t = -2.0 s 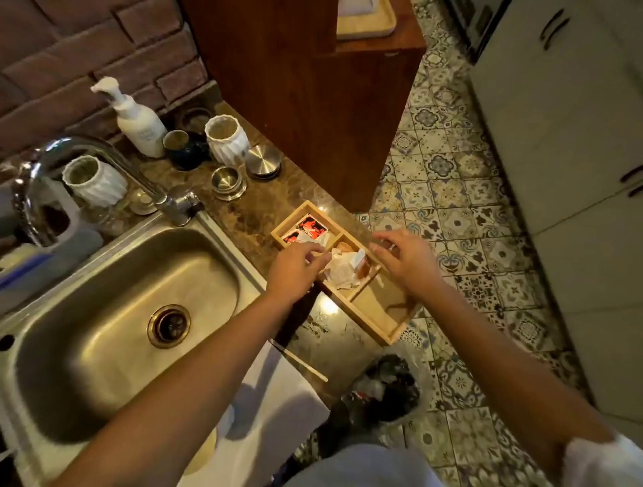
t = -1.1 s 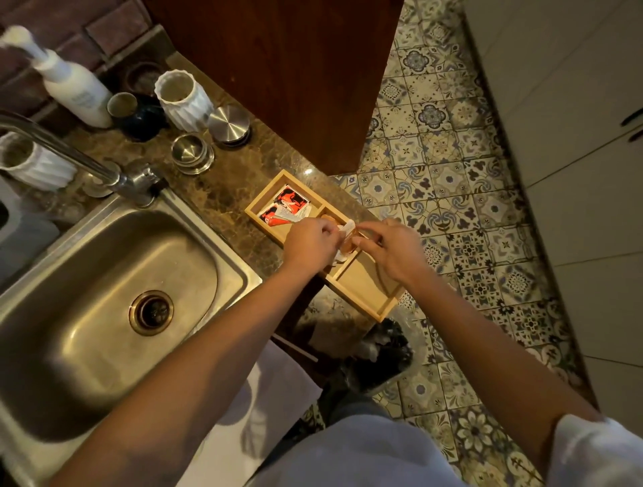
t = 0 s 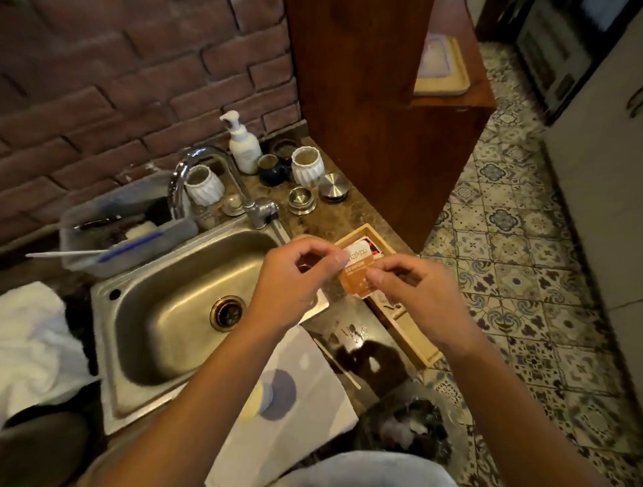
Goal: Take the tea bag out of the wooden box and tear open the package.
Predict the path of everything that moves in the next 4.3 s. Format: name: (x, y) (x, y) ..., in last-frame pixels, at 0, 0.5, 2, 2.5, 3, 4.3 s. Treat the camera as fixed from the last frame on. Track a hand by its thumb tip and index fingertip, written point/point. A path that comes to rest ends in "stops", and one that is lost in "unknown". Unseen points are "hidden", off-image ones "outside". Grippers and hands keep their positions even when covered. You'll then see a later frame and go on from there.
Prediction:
orange and white tea packet: (360, 268) (211, 364) outside outside outside outside
left hand: (345, 254)/(344, 257) (179, 359)/(188, 352) outside outside outside/(133, 480) outside
right hand: (372, 277)/(366, 274) (245, 362)/(231, 362) outside outside outside/(166, 470) outside

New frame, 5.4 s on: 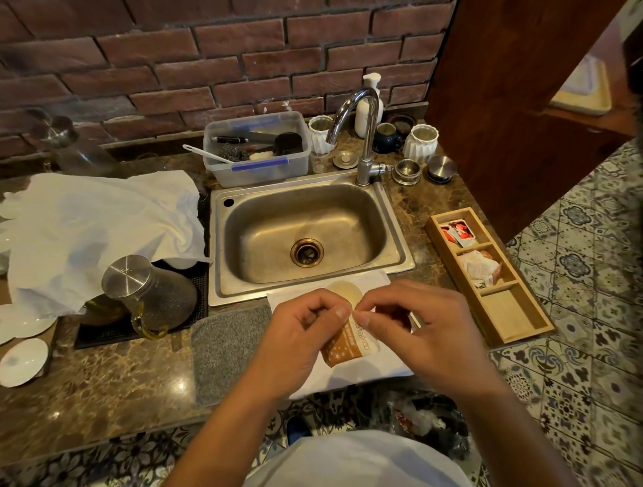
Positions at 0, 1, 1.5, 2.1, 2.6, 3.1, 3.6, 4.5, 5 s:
orange and white tea packet: (349, 339) (347, 320) (342, 322) (336, 319) (338, 316) (337, 312) (335, 310) stops
left hand: (349, 308)/(355, 322) (351, 305)/(356, 309) (345, 302)/(358, 308) (343, 304)/(347, 313) (345, 304)/(354, 313) (345, 305)/(352, 313) (348, 301)/(355, 311) (347, 300)/(357, 309) (346, 307)/(353, 316)

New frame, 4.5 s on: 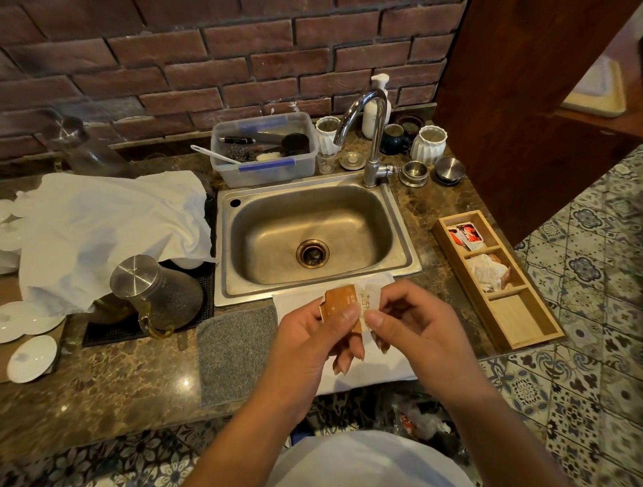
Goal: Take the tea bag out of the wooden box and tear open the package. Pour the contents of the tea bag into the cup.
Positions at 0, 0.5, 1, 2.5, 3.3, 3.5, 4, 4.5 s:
orange and white tea packet: (345, 308) (343, 311) (341, 307) (345, 301) (335, 286) (347, 285) (342, 308) (368, 306)
torn white packet strip: hidden hidden hidden hidden (424, 283) (413, 283) (445, 307) (451, 314)
left hand: (354, 306)/(364, 315) (354, 313)/(361, 322) (357, 313)/(356, 327) (362, 315)/(361, 333) (357, 293)/(353, 305) (367, 294)/(369, 309) (361, 315)/(369, 327) (386, 313)/(392, 325)
right hand: (370, 318)/(366, 314) (365, 321)/(365, 315) (360, 320)/(357, 318) (366, 308)/(358, 309) (410, 292)/(396, 316) (407, 295)/(397, 323) (444, 311)/(433, 321) (450, 320)/(452, 330)

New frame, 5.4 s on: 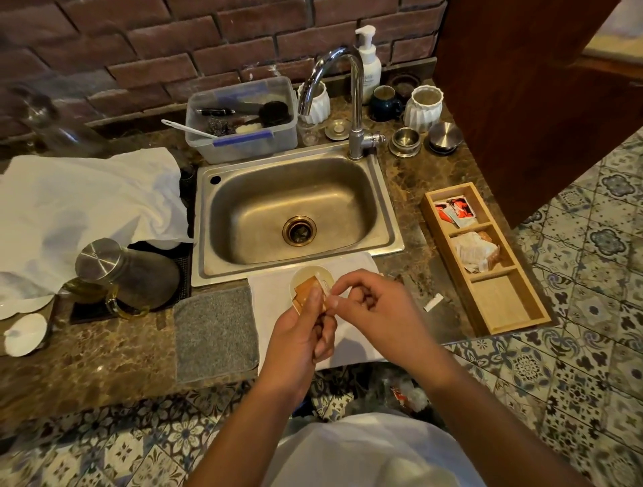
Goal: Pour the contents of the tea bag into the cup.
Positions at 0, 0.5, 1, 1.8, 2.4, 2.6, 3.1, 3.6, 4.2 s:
orange and white tea packet: (310, 293) (315, 295) (323, 308) (304, 300) (314, 304) (318, 302) (319, 310) stops
left hand: (316, 287)/(336, 315) (322, 288)/(342, 315) (319, 306)/(325, 318) (299, 297)/(305, 314) (302, 303)/(307, 323) (308, 303)/(313, 318) (308, 309)/(315, 328) (309, 310)/(310, 328) (311, 309)/(315, 324)
right hand: (331, 299)/(332, 294) (338, 298)/(339, 301) (332, 281)/(330, 287) (315, 295)/(317, 313) (324, 298)/(326, 318) (331, 299)/(332, 319) (330, 306)/(332, 323) stops

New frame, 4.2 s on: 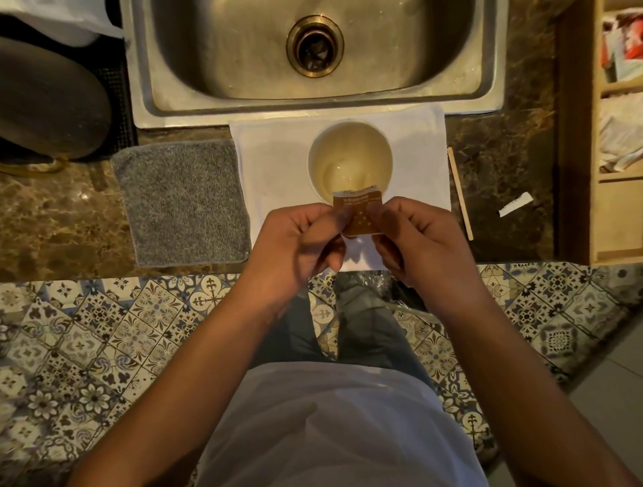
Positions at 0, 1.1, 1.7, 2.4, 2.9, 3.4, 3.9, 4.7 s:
left hand: (345, 208)/(354, 242) (344, 208)/(357, 240) (339, 202)/(350, 240) (337, 195)/(346, 243) (336, 197)/(349, 245) (337, 197)/(353, 241) (340, 195)/(353, 237) (340, 194)/(340, 234)
right hand: (374, 207)/(374, 241) (368, 206)/(364, 236) (367, 202)/(364, 235) (369, 203)/(372, 245) (377, 194)/(379, 245) stops

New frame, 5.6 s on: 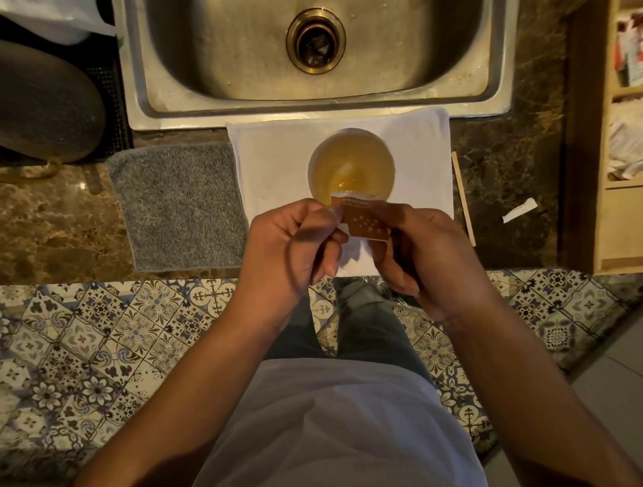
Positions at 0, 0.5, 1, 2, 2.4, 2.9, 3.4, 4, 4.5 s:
orange and white tea packet: (362, 217) (363, 223) (355, 229) (379, 214) (507, 242) (510, 234) (509, 233) (501, 234) (502, 227)
left hand: (332, 208)/(340, 246) (330, 217)/(342, 250) (334, 208)/(346, 252) (365, 226)/(373, 245) (500, 260)/(496, 273) (517, 239)/(503, 255) (506, 234)/(497, 251) (498, 234)/(479, 228) (517, 236)/(504, 222)
right hand: (378, 202)/(379, 252) (377, 206)/(368, 256) (370, 212)/(353, 241) (400, 210)/(399, 250) (526, 251)/(506, 277) (521, 249)/(509, 268) (520, 245)/(505, 266) (514, 239)/(511, 265) (510, 219)/(516, 221)

